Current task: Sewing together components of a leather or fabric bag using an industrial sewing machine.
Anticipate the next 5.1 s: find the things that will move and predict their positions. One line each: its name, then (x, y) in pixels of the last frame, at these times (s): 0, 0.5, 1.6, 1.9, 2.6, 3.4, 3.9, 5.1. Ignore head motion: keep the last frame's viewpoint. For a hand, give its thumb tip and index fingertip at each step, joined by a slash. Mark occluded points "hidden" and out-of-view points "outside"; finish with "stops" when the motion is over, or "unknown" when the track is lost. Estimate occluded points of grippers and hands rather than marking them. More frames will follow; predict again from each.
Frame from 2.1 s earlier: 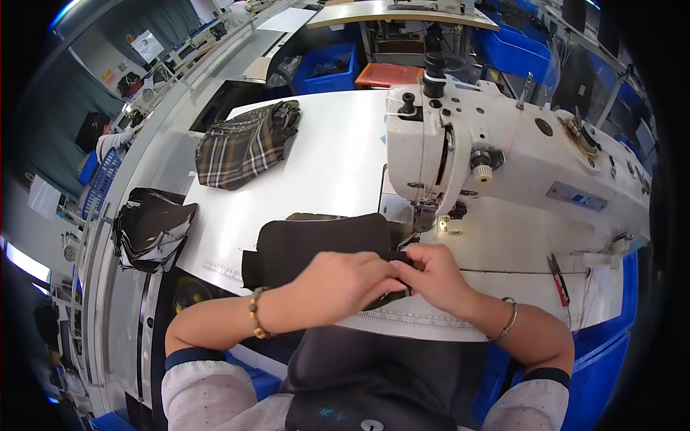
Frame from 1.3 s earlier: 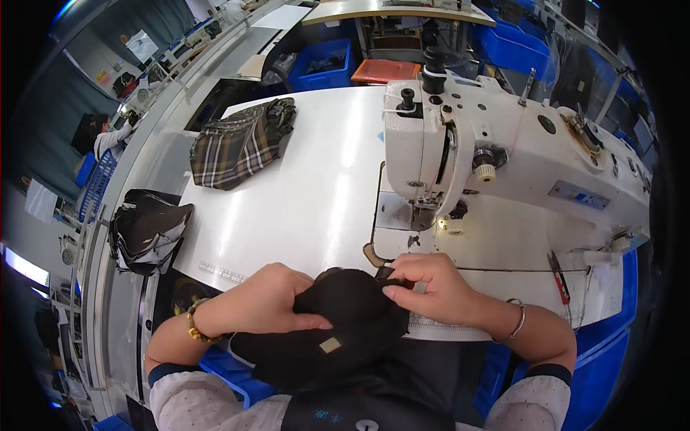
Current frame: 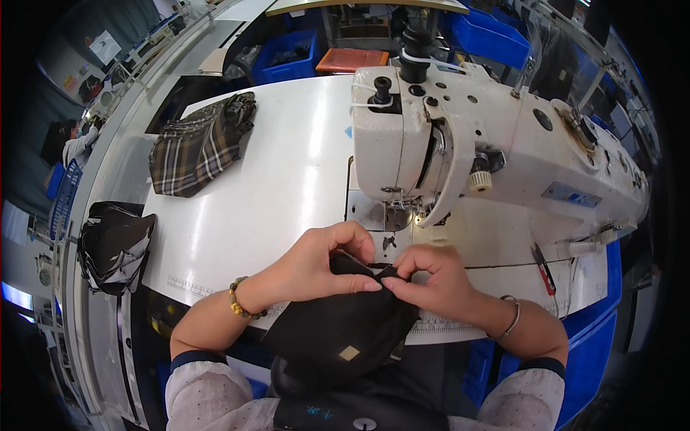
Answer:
dark brown fabric panel with plaid backing: (341, 321) (340, 324) (333, 311) (333, 311) (349, 312) (315, 300) (316, 244) (308, 217)
right hand: (389, 284)/(403, 280) (385, 290)/(395, 285) (391, 271)/(390, 255) (397, 283)/(393, 278) (397, 277)/(413, 278) (396, 290)/(381, 287) (398, 255)/(388, 238) (394, 267)/(384, 253)

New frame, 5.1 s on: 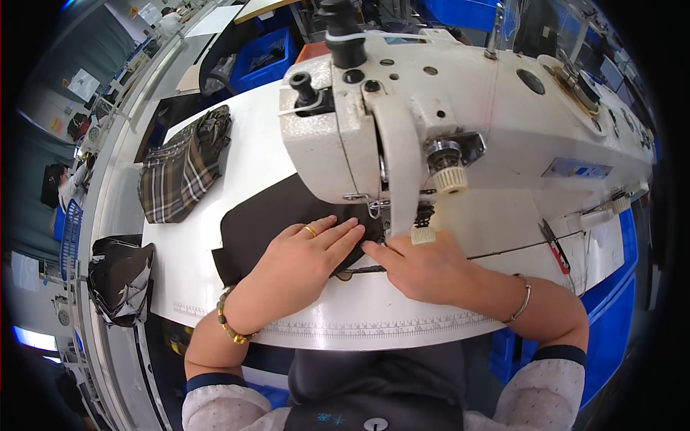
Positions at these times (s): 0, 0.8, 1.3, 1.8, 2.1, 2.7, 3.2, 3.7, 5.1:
dark brown fabric panel with plaid backing: (293, 226) (293, 229) (294, 229) (293, 229) (293, 229) (299, 236) (305, 256) (312, 251) (322, 250)
left hand: (327, 262)/(359, 229) (355, 233)/(358, 220) (354, 251)/(364, 235) (358, 249)/(367, 231) (356, 239)/(367, 218) (346, 248)/(366, 230) (355, 252)/(368, 236) (339, 283)/(355, 245) (363, 280)/(370, 244)
right hand: (391, 265)/(378, 252) (397, 273)/(375, 252) (391, 276)/(375, 252) (393, 277)/(374, 251) (390, 269)/(372, 246) (380, 282)/(363, 259) (384, 287)/(371, 261) (377, 281)/(372, 258) (388, 309)/(381, 289)

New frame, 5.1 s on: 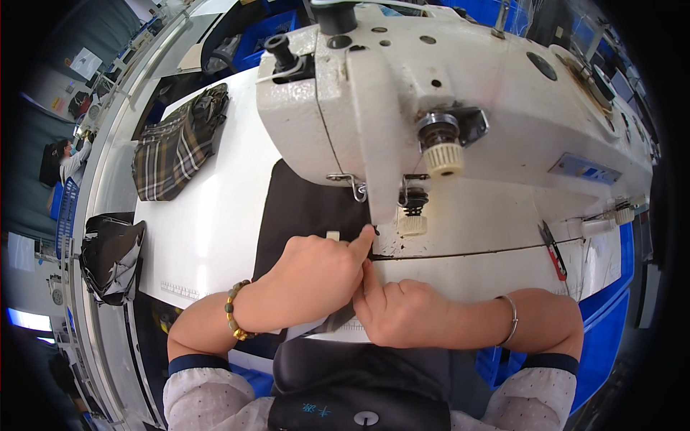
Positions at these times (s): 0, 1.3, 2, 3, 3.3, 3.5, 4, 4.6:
dark brown fabric panel with plaid backing: (310, 235) (311, 199) (311, 191) (297, 167) (294, 162) (298, 164) (298, 171) (298, 173)
left hand: (352, 269)/(361, 232) (352, 239)/(365, 205) (343, 261)/(367, 245) (339, 221)/(358, 202) (346, 220)/(359, 207) (350, 225)/(358, 214) (344, 234)/(355, 221) (349, 236)/(359, 219)
right hand: (376, 301)/(369, 280) (378, 271)/(371, 251) (375, 294)/(366, 276) (372, 266)/(360, 247) (371, 266)/(355, 243) (374, 265)/(359, 240) (375, 268)/(361, 246) (375, 269)/(363, 248)

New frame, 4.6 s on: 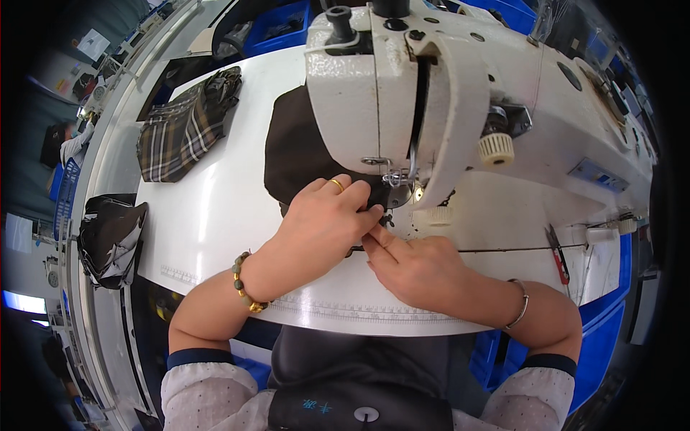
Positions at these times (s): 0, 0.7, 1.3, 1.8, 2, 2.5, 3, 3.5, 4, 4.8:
dark brown fabric panel with plaid backing: (313, 159) (299, 169) (295, 192) (293, 191) (292, 237) (307, 295) (307, 295) (309, 294) (308, 293) (293, 283)
left hand: (361, 226)/(372, 210) (346, 230)/(365, 207) (359, 234)/(377, 209) (351, 201)/(346, 177) (346, 229)/(320, 207) (353, 251)/(348, 222) (358, 256)/(358, 241) (363, 254)/(366, 242) (362, 254)/(362, 242) (357, 246)/(359, 233)
right hand: (385, 261)/(373, 239) (385, 258)/(376, 234) (384, 266)/(372, 244) (375, 261)/(376, 230) (364, 288)/(381, 237) (377, 268)/(384, 259) (377, 266)/(391, 265) (378, 264)/(392, 266) (377, 259)/(388, 265) (384, 269)/(373, 262)

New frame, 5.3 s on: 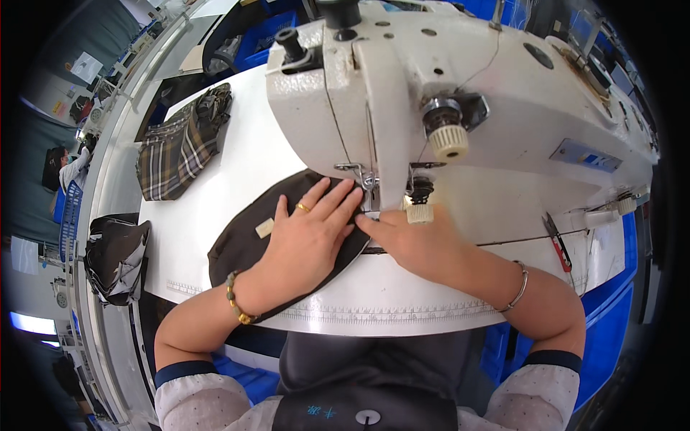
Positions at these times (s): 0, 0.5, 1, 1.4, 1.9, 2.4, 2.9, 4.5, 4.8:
dark brown fabric panel with plaid backing: (289, 246) (297, 195) (294, 187) (293, 175) (298, 225) (318, 247) (320, 246) (314, 166) (307, 169)
left hand: (347, 230)/(356, 194) (358, 200)/(357, 188) (353, 230)/(363, 217) (353, 214)/(362, 201) (356, 227)/(363, 202) (361, 350)/(354, 266) (339, 330)/(344, 315) (354, 217)/(361, 204) (356, 215)/(362, 197)
right hand: (381, 237)/(367, 226) (396, 223)/(376, 199) (389, 240)/(377, 221) (388, 239)/(377, 219) (388, 238)/(379, 221) (389, 239)/(384, 222) (375, 318)/(373, 313) (389, 246)/(380, 229) (393, 242)/(386, 229)

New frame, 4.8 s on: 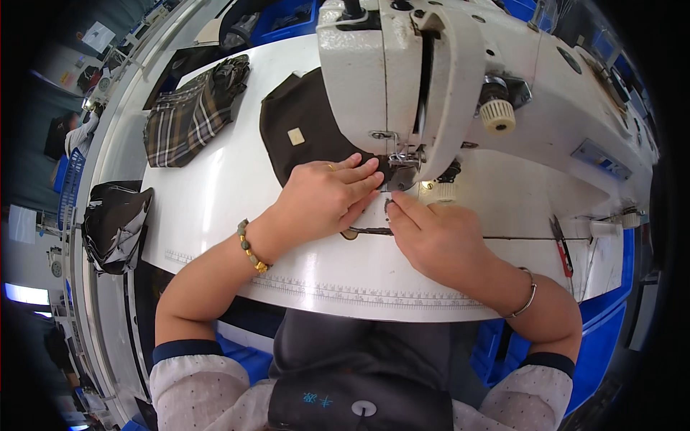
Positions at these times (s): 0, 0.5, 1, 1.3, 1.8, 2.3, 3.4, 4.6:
dark brown fabric panel with plaid backing: (323, 145) (317, 187) (306, 186) (333, 237) (576, 371) hidden hidden hidden
brown plaid fabric panel: (192, 117) (192, 117) (192, 117) (192, 117) (192, 117) (192, 117) (123, 101) (293, 231)
left hand: (369, 196)/(376, 178) (385, 215)/(385, 187) (374, 218)/(375, 199) (382, 303)/(386, 287) (306, 260)/(310, 233) (292, 210)/(289, 183) (109, 126)/(121, 119) (139, 239)/(141, 228)
right hand: (404, 227)/(398, 213) (415, 207)/(423, 207) (404, 205)/(412, 204) (403, 269)/(400, 251) (568, 409)/(576, 405) (562, 342)/(569, 327) (375, 263)/(374, 259) (385, 230)/(376, 227)

